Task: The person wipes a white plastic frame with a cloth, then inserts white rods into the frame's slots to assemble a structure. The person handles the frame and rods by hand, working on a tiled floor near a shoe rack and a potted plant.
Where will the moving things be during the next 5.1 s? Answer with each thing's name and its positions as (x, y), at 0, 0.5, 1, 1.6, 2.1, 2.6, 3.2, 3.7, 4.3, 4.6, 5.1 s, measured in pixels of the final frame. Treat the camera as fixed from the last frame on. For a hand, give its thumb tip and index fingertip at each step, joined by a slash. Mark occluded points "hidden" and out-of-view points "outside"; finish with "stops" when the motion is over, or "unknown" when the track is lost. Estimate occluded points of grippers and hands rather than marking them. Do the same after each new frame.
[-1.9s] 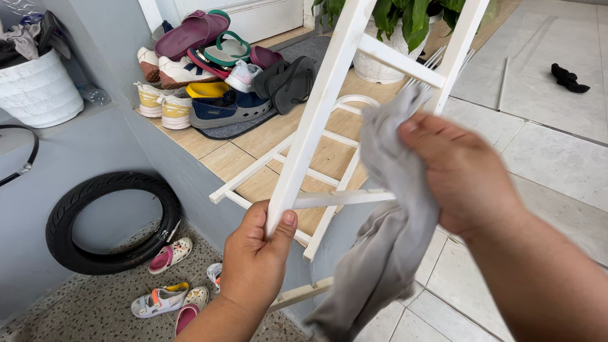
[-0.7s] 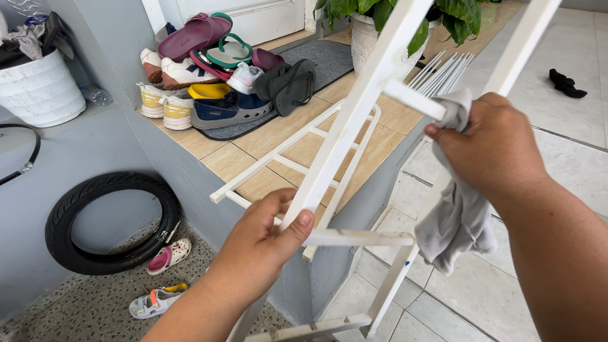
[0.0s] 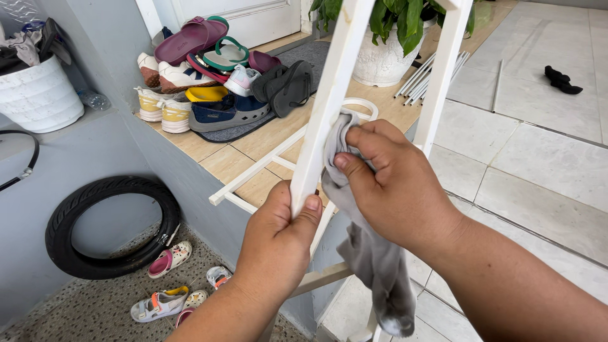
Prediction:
white plastic ladder-shaped frame: (366, 138) (344, 143) (352, 155) (371, 152) (355, 144) (351, 152) (379, 200) (381, 193) (380, 197) (381, 196) (360, 176)
gray cloth: (372, 233) (412, 239) (409, 234) (392, 239) (412, 215) (423, 214) (425, 214) (442, 177) (458, 193) (460, 185) (422, 203)
left hand: (318, 198)/(320, 202) (289, 201)/(298, 205) (295, 205)/(303, 209) (316, 206)/(321, 211) (289, 198)/(299, 203) (294, 201)/(297, 210) (326, 243)/(326, 242) (314, 234)/(314, 237) (308, 234)/(306, 244) (311, 234)/(309, 237) (295, 217)/(301, 221)
right hand: (340, 157)/(338, 145) (400, 153)/(401, 157) (389, 159)/(391, 170) (362, 160)/(353, 148) (423, 134)/(430, 131) (411, 140)/(407, 154) (458, 71)/(434, 83) (465, 52)/(465, 27) (458, 101)/(498, 80) (467, 112)/(496, 95) (427, 126)/(424, 130)

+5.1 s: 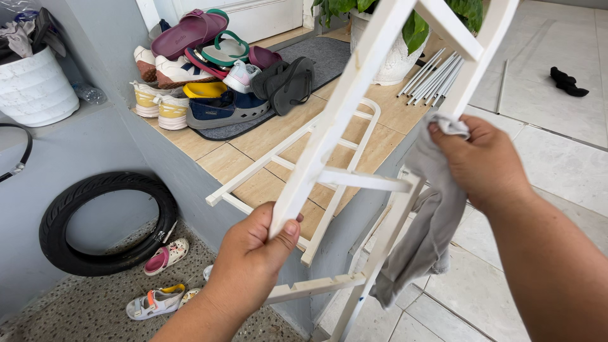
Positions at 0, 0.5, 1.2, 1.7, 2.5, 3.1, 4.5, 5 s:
white plastic ladder-shaped frame: (366, 181) (312, 139) (263, 148) (310, 149) (342, 152) (344, 166) (297, 129) (287, 133)
gray cloth: (427, 209) (397, 227) (353, 205) (372, 210) (413, 194) (408, 249) (360, 145) (354, 149)
left hand: (297, 222)/(303, 226) (225, 170)/(240, 169) (317, 294)/(303, 222) (267, 275)/(282, 226) (233, 273)/(261, 242) (256, 260)/(276, 233) (279, 174)/(285, 165) (294, 181)/(286, 170)
right hand: (436, 131)/(432, 133) (385, 167)/(375, 162) (369, 124)/(357, 126) (385, 127)/(365, 144) (427, 117)/(416, 117) (403, 182)/(387, 199) (334, 166)/(340, 165) (339, 173)/(340, 171)

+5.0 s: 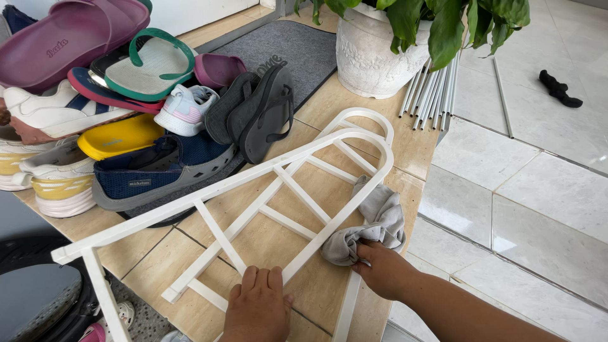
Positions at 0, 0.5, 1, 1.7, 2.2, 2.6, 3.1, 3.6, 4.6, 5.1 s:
white plastic ladder-shaped frame: (271, 211) (262, 218) (264, 217) (279, 210) (283, 207) (278, 233) (301, 214) (303, 171) (228, 112) (215, 129)
white plastic ladder-shaped frame: (290, 223) (290, 223) (290, 223) (290, 223) (290, 223) (290, 223) (282, 208) (263, 176) (223, 136) (291, 56)
gray cloth: (371, 223) (360, 223) (367, 219) (374, 211) (384, 195) (397, 164) (397, 126) (408, 126) (539, 108) (539, 108)
left hand: (294, 301)/(276, 273) outside/(262, 266) outside/(263, 264) (353, 317)/(271, 267) (352, 308)/(285, 250) (308, 290)/(304, 287) (335, 259)/(313, 257) (328, 236)/(298, 230) (251, 253)/(224, 228) (249, 217)/(235, 215)
right hand: (354, 266)/(351, 255) (351, 258)/(345, 243) (354, 252)/(351, 234) (356, 245)/(353, 227) (388, 191)/(378, 186) (395, 152)/(399, 137) (390, 130)/(397, 136) (399, 123)/(409, 128) (327, 99)/(300, 99) (383, 43)/(383, 39)

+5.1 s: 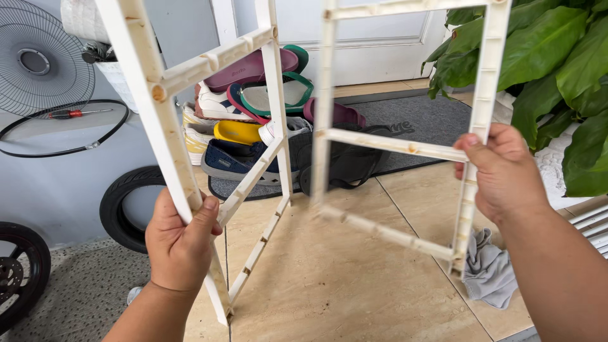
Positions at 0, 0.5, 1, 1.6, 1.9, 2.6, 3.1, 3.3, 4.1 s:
white plastic ladder-shaped frame: (228, 133) (225, 144) (219, 137) (214, 148) (215, 149) (182, 150) (151, 165) (150, 166) (174, 155)
white plastic ladder-shaped frame: (399, 123) (493, 127) (483, 122) (473, 139) (493, 136) (497, 133) (486, 133) (486, 133) (494, 133)
left hand: (213, 202)/(206, 195) (217, 213)/(205, 217) (219, 194)/(207, 198) (227, 210)/(211, 212) (236, 225)/(205, 213) (212, 250)/(189, 230) (198, 251)/(146, 231) (203, 260)/(140, 238) (197, 254)/(175, 239)
right hand: (467, 134)/(473, 131) (523, 166)/(545, 169) (520, 151)/(539, 151) (497, 173)/(517, 167) (521, 182)/(542, 176) (529, 171)/(545, 168) (519, 170)/(515, 171) (512, 172)/(520, 175) (522, 173)/(522, 180)

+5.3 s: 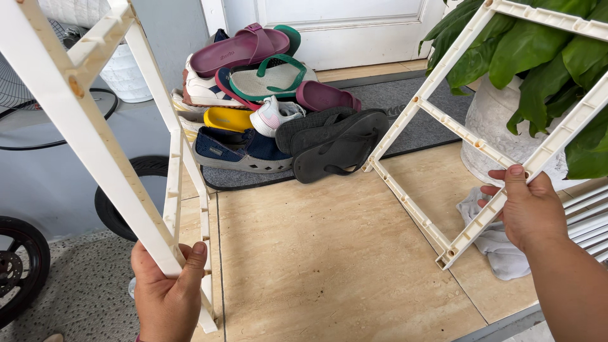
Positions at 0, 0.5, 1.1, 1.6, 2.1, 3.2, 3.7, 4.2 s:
white plastic ladder-shaped frame: (147, 152) (160, 155) (161, 157) (206, 151) (309, 154) (330, 168) (306, 163) (249, 128)
white plastic ladder-shaped frame: (485, 123) (489, 114) (487, 116) (469, 128) stops
white rod: hidden hidden hidden hidden outside outside outside (511, 265)
left hand: (199, 247)/(166, 234) (208, 249)/(176, 228) (215, 265)/(184, 251) (250, 276)/(245, 261) (334, 264)/(329, 247) (330, 263)/(327, 245) (311, 259)/(309, 242) (283, 227)/(274, 208)
right hand: (513, 165)/(507, 174) (524, 150)/(520, 154) (489, 172)/(523, 165) (513, 215)/(559, 212) (606, 297)/outside outside (545, 282)/(532, 286) (411, 246)/(410, 242)

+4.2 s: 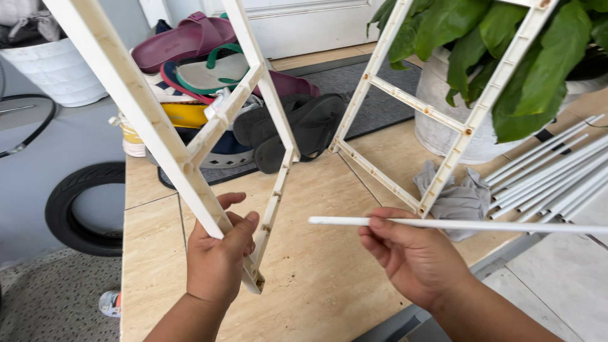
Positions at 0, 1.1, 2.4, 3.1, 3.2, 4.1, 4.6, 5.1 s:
white plastic ladder-shaped frame: (209, 119) (39, 124) (20, 113) (12, 113) (10, 111) (11, 131) (1, 126) (28, 111)
white rod: (465, 225) (295, 136) (289, 131) (286, 148) (282, 149) (225, 147) (252, 139) (236, 116)
left hand: (255, 216)/(245, 198) (101, 179)/(102, 176) (95, 173)/(99, 170) (71, 169)/(79, 169) (66, 162)/(71, 161) (11, 154)/(20, 150) (15, 149)/(26, 145) (64, 148)/(74, 138)
right hand: (380, 221)/(380, 217) (216, 211)/(215, 208) (210, 210)/(213, 209) (214, 212)/(215, 207) (213, 208)/(212, 202) (188, 199)/(184, 195) (199, 192)/(202, 189) (204, 179)/(201, 174)

